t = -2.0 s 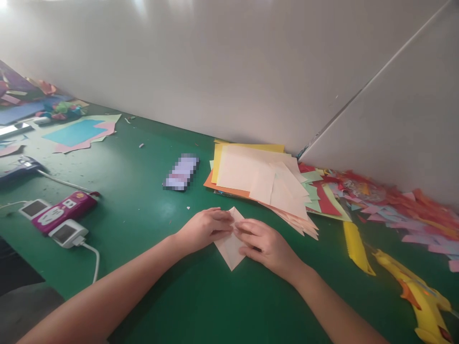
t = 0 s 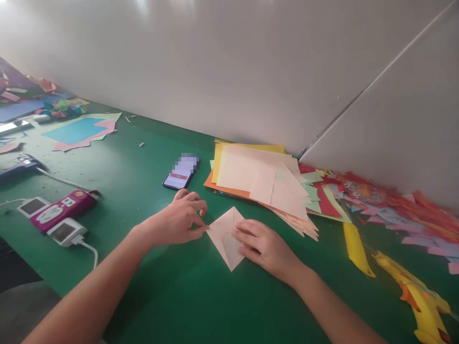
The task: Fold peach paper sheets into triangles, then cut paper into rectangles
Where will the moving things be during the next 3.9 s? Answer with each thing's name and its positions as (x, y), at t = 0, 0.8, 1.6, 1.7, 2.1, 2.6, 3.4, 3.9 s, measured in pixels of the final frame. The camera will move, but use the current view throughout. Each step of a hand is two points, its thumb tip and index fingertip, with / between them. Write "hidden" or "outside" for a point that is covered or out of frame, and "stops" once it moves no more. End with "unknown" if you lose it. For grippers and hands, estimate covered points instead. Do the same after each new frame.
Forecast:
left hand: (207, 226)/(205, 235) (232, 229)/(238, 224) (229, 230)/(238, 220) (229, 230)/(240, 219) (233, 229)/(240, 224) (231, 226)/(237, 225) (230, 229)/(234, 221) (233, 226)/(232, 230)
right hand: (241, 247)/(229, 234) (240, 247)/(229, 231) (240, 248)/(228, 228) (239, 248)/(229, 229) (254, 227)/(243, 221) (244, 220)/(238, 217) (252, 227)/(252, 220) (248, 224)/(246, 211)

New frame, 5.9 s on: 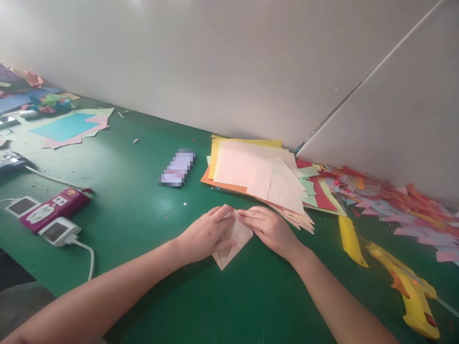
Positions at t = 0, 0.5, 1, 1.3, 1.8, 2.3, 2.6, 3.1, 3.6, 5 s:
left hand: (236, 244)/(237, 223) (237, 244)/(236, 220) (237, 244)/(234, 222) (238, 244)/(233, 222) (238, 243)/(234, 214) (238, 243)/(236, 216) (237, 243)/(236, 217) (238, 243)/(237, 217) (238, 242)/(234, 211) (212, 209)/(209, 211)
right hand: (248, 221)/(233, 217) (249, 221)/(235, 218) (250, 221)/(234, 218) (249, 221)/(235, 218) (250, 222)/(235, 220) (240, 219)/(226, 212) (245, 221)/(230, 212) (257, 219)/(252, 220) (242, 221)/(236, 212) (239, 223)/(230, 216)

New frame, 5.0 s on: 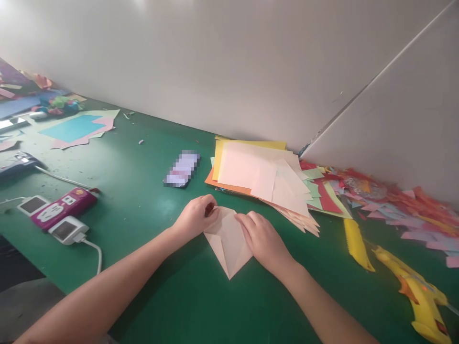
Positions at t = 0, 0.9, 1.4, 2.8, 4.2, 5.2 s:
left hand: (216, 210)/(214, 213) (219, 221)/(224, 227) (217, 222)/(223, 229) (219, 221)/(225, 226) (217, 226)/(223, 228) (220, 221)/(228, 226)

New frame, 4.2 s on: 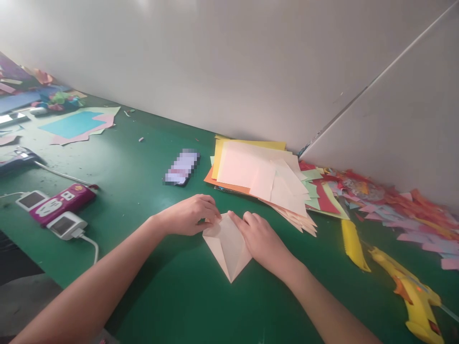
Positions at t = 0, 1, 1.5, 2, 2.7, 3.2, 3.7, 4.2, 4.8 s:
left hand: (215, 223)/(221, 226) (218, 219)/(226, 224) (219, 219)/(224, 224) (224, 223)/(232, 221) (222, 223)/(228, 220) (222, 222)/(230, 222) (221, 221)/(225, 226) (215, 221)/(222, 226) (214, 222)/(219, 226)

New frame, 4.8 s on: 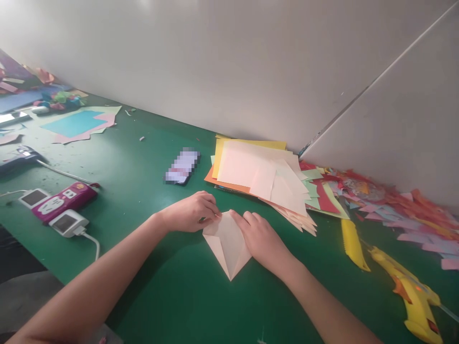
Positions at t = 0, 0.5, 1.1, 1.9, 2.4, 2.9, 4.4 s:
left hand: (214, 220)/(219, 225) (211, 218)/(214, 224) (220, 217)/(217, 220) (208, 215)/(206, 222) (210, 216)/(198, 218) (225, 234)/(224, 229) (225, 244)/(224, 239)
right hand: (247, 227)/(231, 212) (247, 227)/(232, 212) (247, 228)/(226, 211) (248, 227)/(233, 210) (250, 228)/(232, 210) (246, 227)/(232, 212) (242, 228)/(246, 229)

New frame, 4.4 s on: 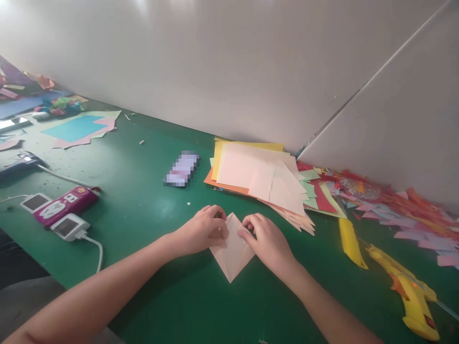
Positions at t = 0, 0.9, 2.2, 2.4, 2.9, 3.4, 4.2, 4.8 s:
folded peach paper: (231, 246) (228, 222) (229, 237) stops
left hand: (225, 245)/(224, 240) (220, 216)/(224, 207) (226, 251)/(230, 222) (226, 255)/(231, 218) (225, 254)/(232, 221) (230, 262)/(238, 223) (220, 222)/(235, 229) (221, 222)/(235, 227)
right hand: (242, 229)/(245, 230) (244, 225)/(242, 226) (241, 229)/(232, 228) (236, 221)/(229, 215) (257, 250)/(250, 244) (250, 275)/(239, 263) (219, 264)/(207, 248) (215, 261)/(208, 241)

